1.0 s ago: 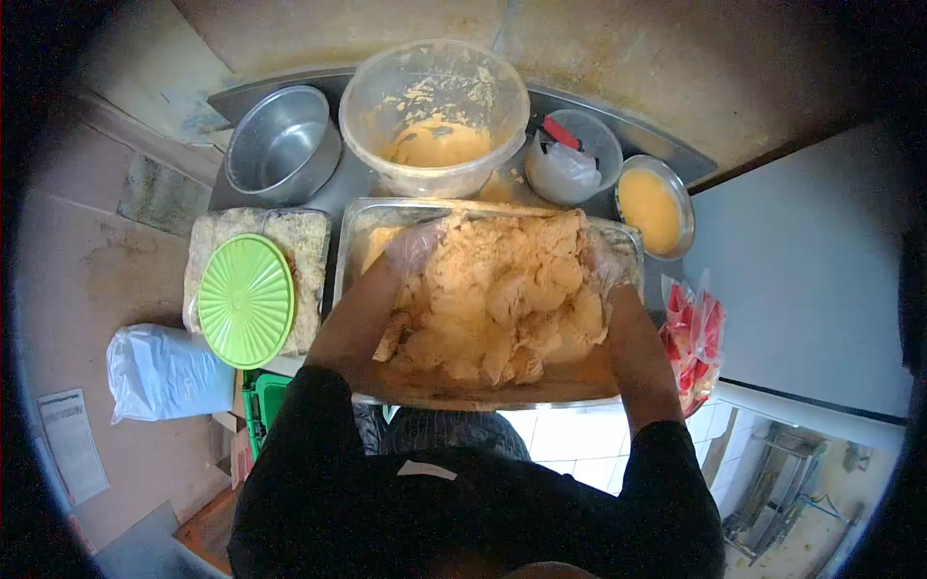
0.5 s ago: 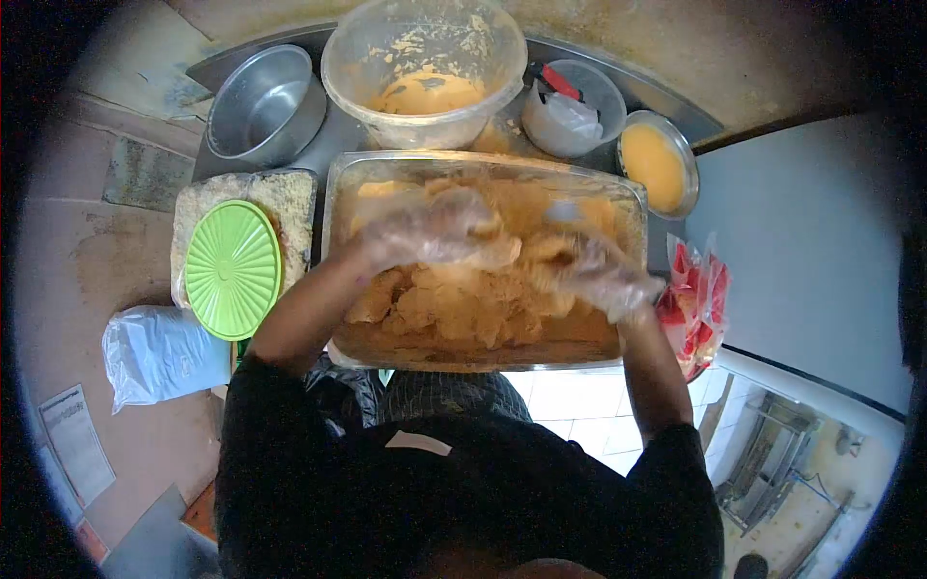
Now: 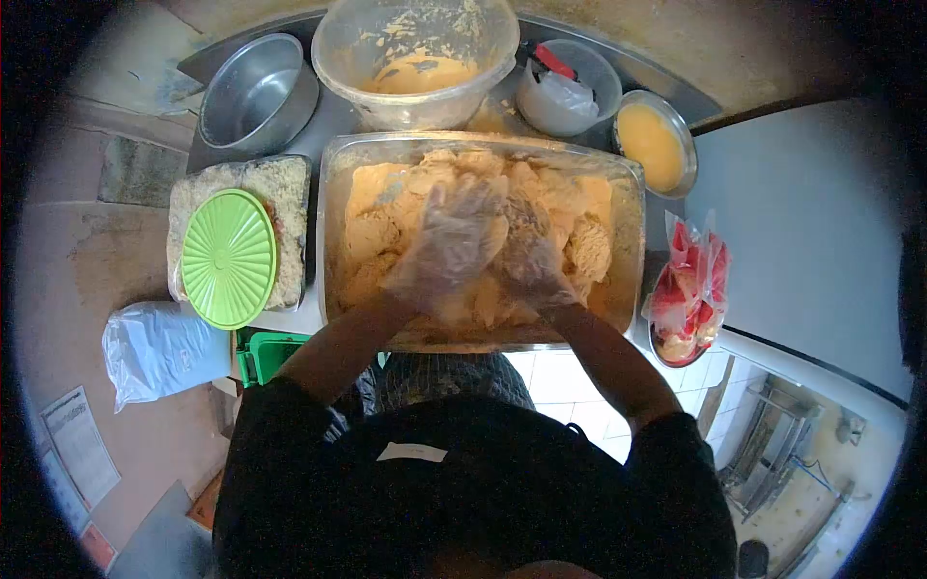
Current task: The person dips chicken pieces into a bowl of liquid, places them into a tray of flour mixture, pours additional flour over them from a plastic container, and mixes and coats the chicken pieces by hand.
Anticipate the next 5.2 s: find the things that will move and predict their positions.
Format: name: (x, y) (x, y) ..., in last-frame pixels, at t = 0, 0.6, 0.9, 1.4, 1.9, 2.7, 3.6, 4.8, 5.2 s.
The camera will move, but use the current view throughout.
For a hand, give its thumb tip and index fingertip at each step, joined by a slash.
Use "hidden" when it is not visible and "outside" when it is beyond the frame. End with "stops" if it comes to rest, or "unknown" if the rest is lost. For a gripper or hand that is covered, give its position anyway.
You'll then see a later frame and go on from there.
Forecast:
left hand: (461, 242)/(465, 222) (422, 218)/(419, 194) (379, 214)/(397, 214) (385, 215)/(394, 210) (433, 153)/(443, 161) (380, 208)/(383, 190) (374, 248)/(382, 245) (408, 276)/(410, 271) (407, 257)/(410, 261)
right hand: (502, 268)/(500, 251) (563, 264)/(574, 252) (553, 263)/(531, 259) (515, 262)/(508, 245) (573, 195)/(580, 188) (580, 245)/(579, 227) (563, 292)/(565, 272) (496, 292)/(492, 276) (491, 279)/(484, 256)

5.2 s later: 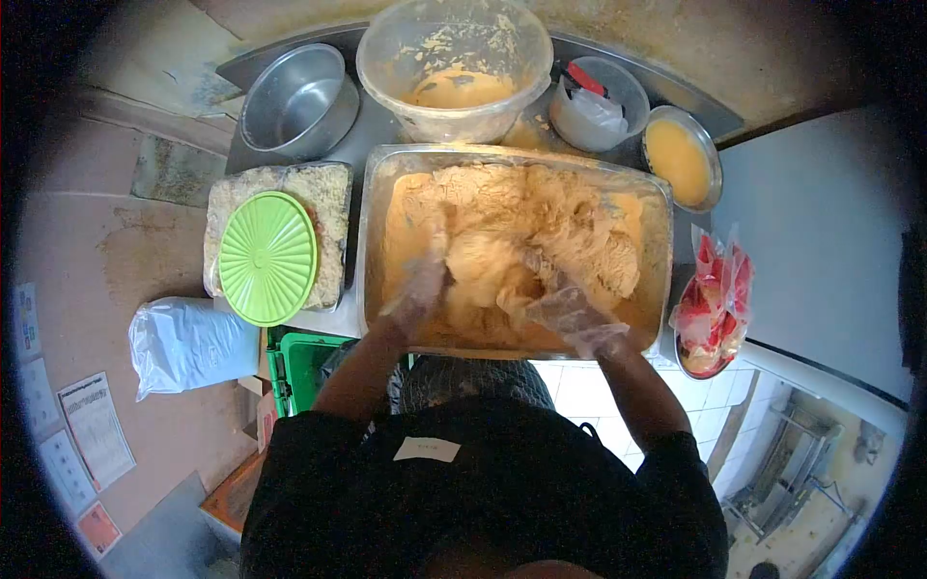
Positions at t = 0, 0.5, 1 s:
left hand: (444, 265)/(446, 269) (455, 246)/(461, 251) (421, 208)/(421, 197)
right hand: (527, 286)/(521, 265) (532, 285)/(535, 271) (605, 214)/(608, 198)

